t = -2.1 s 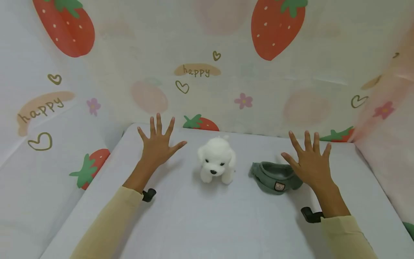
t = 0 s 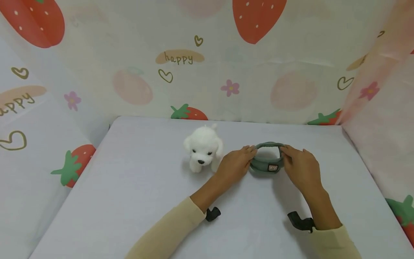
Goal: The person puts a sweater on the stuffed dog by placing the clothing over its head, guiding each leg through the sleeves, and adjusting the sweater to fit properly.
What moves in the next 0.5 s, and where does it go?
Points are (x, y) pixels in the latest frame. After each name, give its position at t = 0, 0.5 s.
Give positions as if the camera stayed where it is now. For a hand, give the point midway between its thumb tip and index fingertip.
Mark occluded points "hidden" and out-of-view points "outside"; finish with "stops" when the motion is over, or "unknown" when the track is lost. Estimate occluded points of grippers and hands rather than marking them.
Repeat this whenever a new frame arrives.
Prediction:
right hand: (274, 150) (276, 142)

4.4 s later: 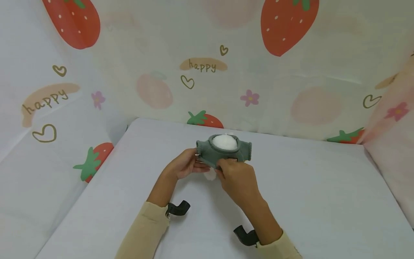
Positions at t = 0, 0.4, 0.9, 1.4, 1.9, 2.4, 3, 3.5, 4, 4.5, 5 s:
small green sweater: (223, 153) (223, 157) (223, 158) (226, 155) (226, 157) (226, 157) (226, 159) (228, 164) (226, 168) (226, 162) (224, 163)
left hand: (205, 149) (205, 150) (209, 151) (210, 155) (205, 150) (199, 133) (212, 145) (211, 149) (210, 151) (203, 154) (223, 168)
right hand: (215, 167) (212, 181) (231, 166) (237, 158) (239, 162) (255, 140) (232, 141) (237, 146) (235, 149) (240, 139) (221, 144)

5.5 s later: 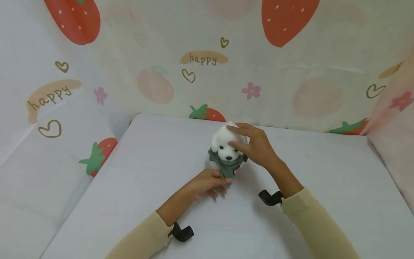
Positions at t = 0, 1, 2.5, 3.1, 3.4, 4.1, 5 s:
white stuffed dog: (227, 149) (227, 147) (248, 166) (248, 167) (249, 166) (245, 169) (245, 169)
small green sweater: (228, 163) (226, 160) (250, 156) (251, 154) (253, 154) (243, 150) (242, 150)
left hand: (226, 178) (204, 144) (225, 156) (232, 160) (232, 159) (229, 151) (231, 156)
right hand: (225, 136) (242, 144) (258, 158) (260, 161) (260, 143) (237, 146) (237, 147)

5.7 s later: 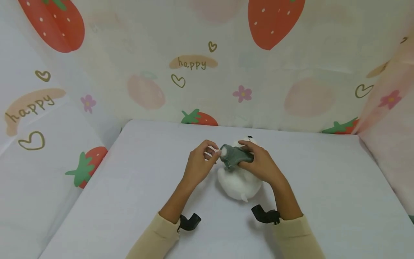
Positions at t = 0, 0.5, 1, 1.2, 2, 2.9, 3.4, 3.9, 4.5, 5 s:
white stuffed dog: (240, 172) (240, 173) (240, 172) (239, 172) (235, 169) (232, 168) (231, 167) (231, 165) stops
small green sweater: (235, 156) (234, 157) (232, 160) (233, 161) (241, 161) (224, 160) (228, 157) (232, 156) (235, 158) (237, 160)
left hand: (219, 151) (221, 152) (221, 155) (222, 157) (223, 160) (228, 156) (221, 154) (222, 155) (225, 163) (229, 166)
right hand: (233, 151) (232, 148) (231, 152) (232, 152) (247, 145) (227, 155) (223, 152) (232, 144) (240, 145) (239, 150)

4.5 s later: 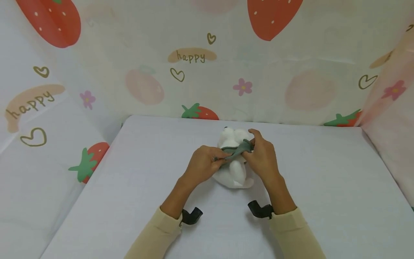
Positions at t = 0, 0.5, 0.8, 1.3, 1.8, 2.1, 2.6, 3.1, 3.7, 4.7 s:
small green sweater: (235, 153) (237, 155) (236, 154) (239, 155) (237, 156) (236, 157) (238, 158) (239, 157) (243, 160) (241, 161)
left hand: (225, 157) (230, 160) (229, 161) (230, 161) (230, 162) (232, 162) (225, 159) (231, 164) (222, 148) (222, 151)
right hand: (241, 139) (239, 144) (240, 143) (250, 144) (243, 151) (239, 153) (246, 152) (243, 153) (249, 154) (244, 150)

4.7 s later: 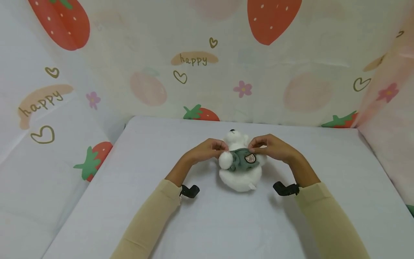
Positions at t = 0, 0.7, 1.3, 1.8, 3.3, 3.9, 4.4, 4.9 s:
small green sweater: (241, 160) (238, 152) (237, 154) (236, 153) (240, 153) (240, 153) (241, 158) (237, 157)
left hand: (223, 151) (222, 141) (219, 153) (219, 150) (223, 165) (224, 162) (210, 167) (212, 167)
right hand: (244, 149) (245, 141) (246, 153) (250, 150) (240, 160) (241, 162) (247, 166) (251, 167)

